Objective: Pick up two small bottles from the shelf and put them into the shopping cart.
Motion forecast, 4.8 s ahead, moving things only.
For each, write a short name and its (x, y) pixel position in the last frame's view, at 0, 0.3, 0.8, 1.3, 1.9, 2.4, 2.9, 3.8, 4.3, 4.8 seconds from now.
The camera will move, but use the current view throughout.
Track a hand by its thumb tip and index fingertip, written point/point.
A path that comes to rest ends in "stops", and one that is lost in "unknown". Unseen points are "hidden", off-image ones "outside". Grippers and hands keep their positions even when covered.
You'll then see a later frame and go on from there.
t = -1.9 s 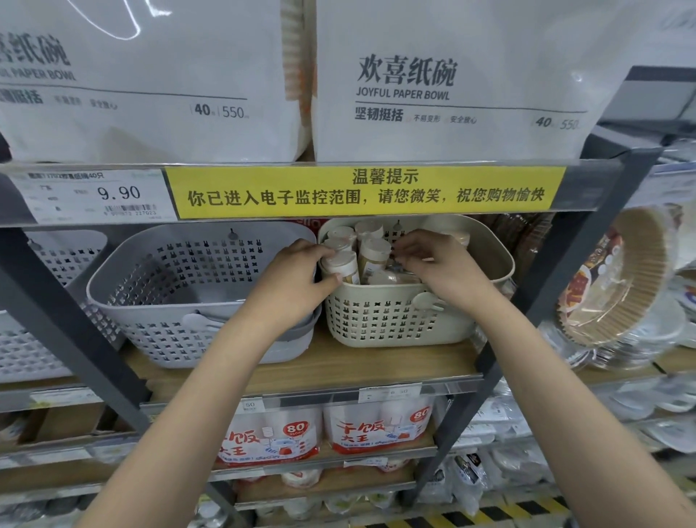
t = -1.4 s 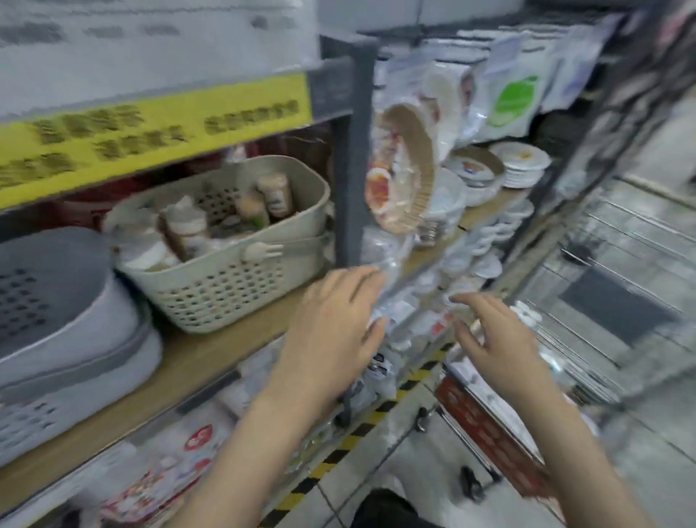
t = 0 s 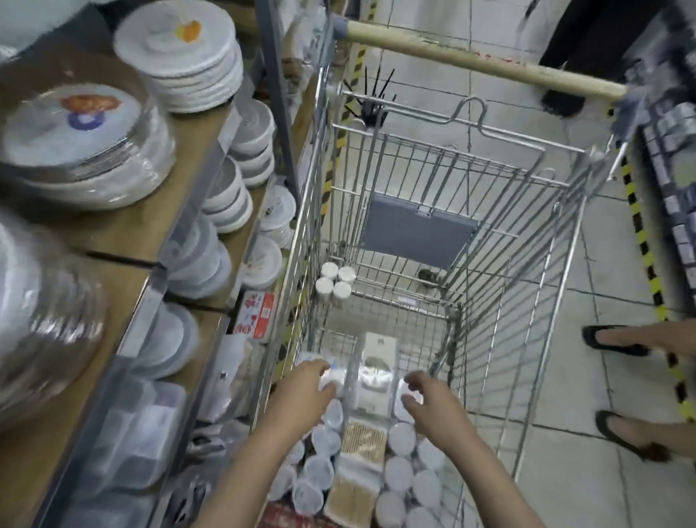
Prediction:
white-capped toothpick bottle: (324, 287) (324, 287) (325, 281) (335, 291) (362, 337) outside hidden hidden hidden hidden
white-capped toothpick bottle: (341, 292) (341, 292) (342, 287) (353, 291) (414, 336) outside hidden hidden hidden hidden
left hand: (334, 377)/(330, 359) (331, 322)/(331, 310) (328, 294)/(328, 278) (337, 296)/(329, 278) (375, 353)/(354, 327) outside unknown
right hand: (402, 391)/(403, 374) (365, 326)/(367, 310) (336, 296)/(344, 283) (348, 300)/(354, 288) (402, 356)/(412, 327) outside unknown

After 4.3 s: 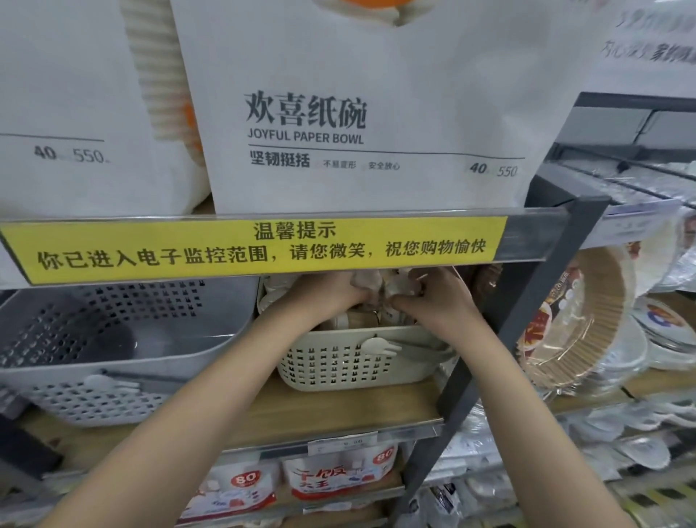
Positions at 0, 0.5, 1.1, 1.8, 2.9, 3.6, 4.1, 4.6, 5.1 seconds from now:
white-capped toothpick bottle: (368, 281) (375, 284) (395, 280) (383, 281) stops
white-capped toothpick bottle: (400, 288) (390, 306) (393, 305) (399, 311) (394, 308) (395, 307) (395, 308) (401, 307) (401, 307)
white-capped toothpick bottle: (352, 320) (352, 320) (352, 320) (353, 322) (344, 308) (365, 304) stops
left hand: (378, 296)/(372, 283) (372, 303)/(375, 286) (382, 285)/(390, 284) (337, 311)/(348, 307) (354, 321)/(363, 293) (373, 315)/(387, 282) (368, 308)/(372, 284) (446, 405)/(456, 367) outside
right hand: (390, 297)/(404, 290) (382, 316)/(398, 313) (384, 316)/(404, 291) (398, 284)/(397, 272) (390, 296)/(382, 277) (392, 295)/(385, 274) (398, 289)/(389, 269) (536, 479)/(524, 439) outside

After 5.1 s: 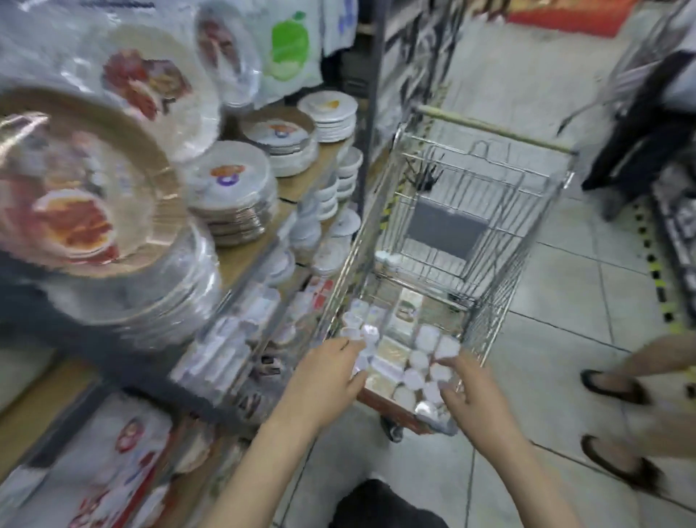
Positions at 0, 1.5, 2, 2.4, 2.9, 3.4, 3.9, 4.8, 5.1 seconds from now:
white-capped toothpick bottle: (381, 259) (381, 259) (386, 264) (388, 269) (414, 256) (389, 300) (208, 468) outside outside
white-capped toothpick bottle: (394, 262) (394, 262) (395, 263) (408, 263) (442, 249) (439, 279) (286, 389) outside outside
left hand: (368, 363)/(368, 334) (382, 262)/(382, 245) (382, 264)/(383, 251) (396, 270)/(391, 260) (423, 263)/(414, 245) (407, 294)/(381, 284) (211, 476)/(173, 430) outside outside
right hand: (440, 382)/(435, 362) (398, 265)/(403, 255) (390, 265)/(396, 257) (403, 268)/(409, 258) (433, 259)/(442, 244) (434, 290)/(435, 263) (272, 394)/(256, 357) outside outside

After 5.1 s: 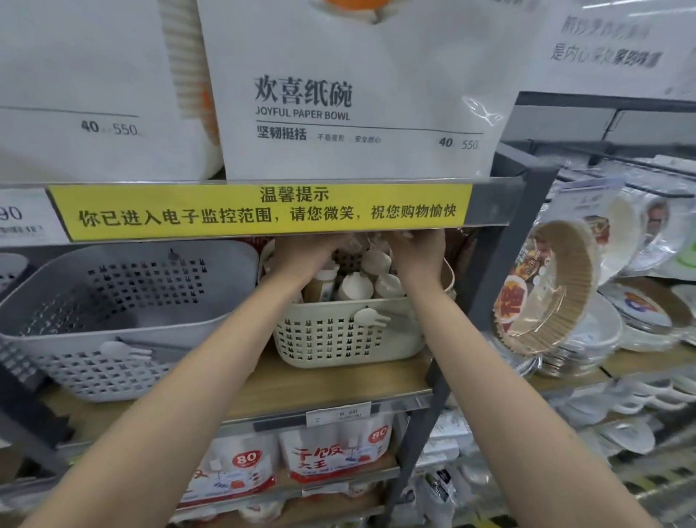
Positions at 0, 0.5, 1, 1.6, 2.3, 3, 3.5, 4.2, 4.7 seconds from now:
white-capped toothpick bottle: (350, 242) (344, 246) (349, 258) (349, 264) (349, 264) hidden hidden hidden hidden
white-capped toothpick bottle: (386, 238) (377, 241) (367, 239) (346, 241) (346, 241) hidden hidden hidden hidden
left hand: (359, 230)/(345, 233) (353, 246)/(339, 234) (353, 271)/(345, 253) (345, 268)/(337, 250) (352, 328)/(355, 297) outside outside outside outside
right hand: (380, 226)/(391, 216) (378, 229)/(382, 225) (356, 244)/(364, 233) (375, 239)/(371, 246) (418, 353)/(410, 332) outside outside outside outside

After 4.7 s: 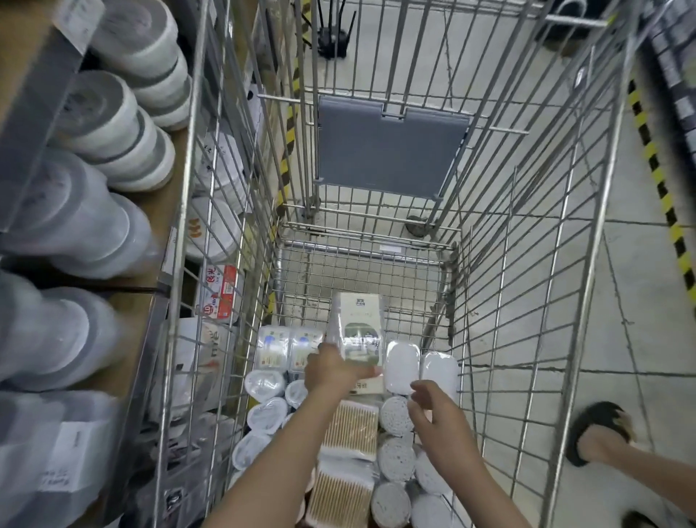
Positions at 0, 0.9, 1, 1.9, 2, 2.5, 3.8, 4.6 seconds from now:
green and white dental floss pack: (358, 340) (283, 356) (281, 358) (281, 354) (283, 353) (239, 424) hidden hidden
green and white dental floss pack: hidden (348, 327) (349, 325) (343, 316) (346, 313) (410, 389) hidden hidden
left hand: (381, 365)/(339, 355) (289, 375)/(268, 370) (290, 376)/(268, 371) (286, 373)/(272, 366) (287, 375)/(272, 368) (232, 510)/(232, 446) unknown
right hand: (409, 401)/(408, 383) (325, 348)/(379, 335) (320, 349)/(373, 339) (328, 338)/(364, 327) (328, 337)/(364, 326) (397, 420)/(434, 380) unknown

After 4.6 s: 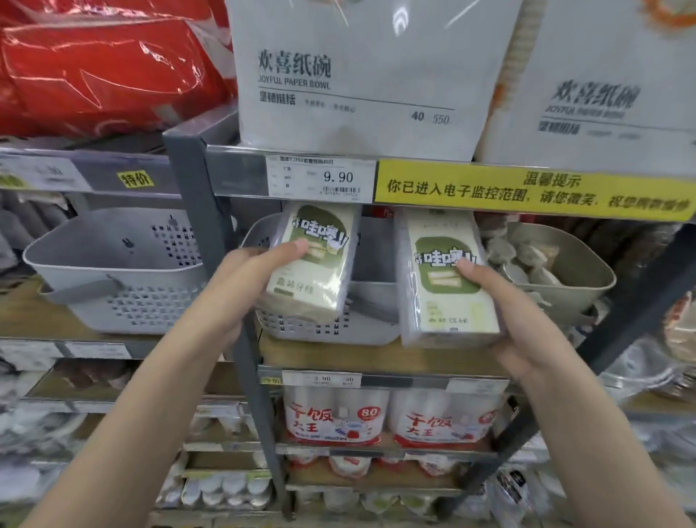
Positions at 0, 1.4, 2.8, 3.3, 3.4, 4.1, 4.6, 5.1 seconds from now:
green and white dental floss pack: (311, 259) (348, 292) hidden hidden hidden hidden hidden hidden
green and white dental floss pack: (446, 275) (350, 241) (343, 267) (363, 277) hidden hidden hidden hidden
left hand: (311, 244)/(303, 260) (311, 301)/(308, 295) (311, 267)/(302, 267) (440, 388)/(444, 356) (501, 461)/(503, 428) outside outside outside
right hand: (455, 270)/(437, 277) (351, 241)/(353, 239) (369, 259)/(362, 245) (553, 459)/(548, 426) outside/(622, 523) outside outside outside

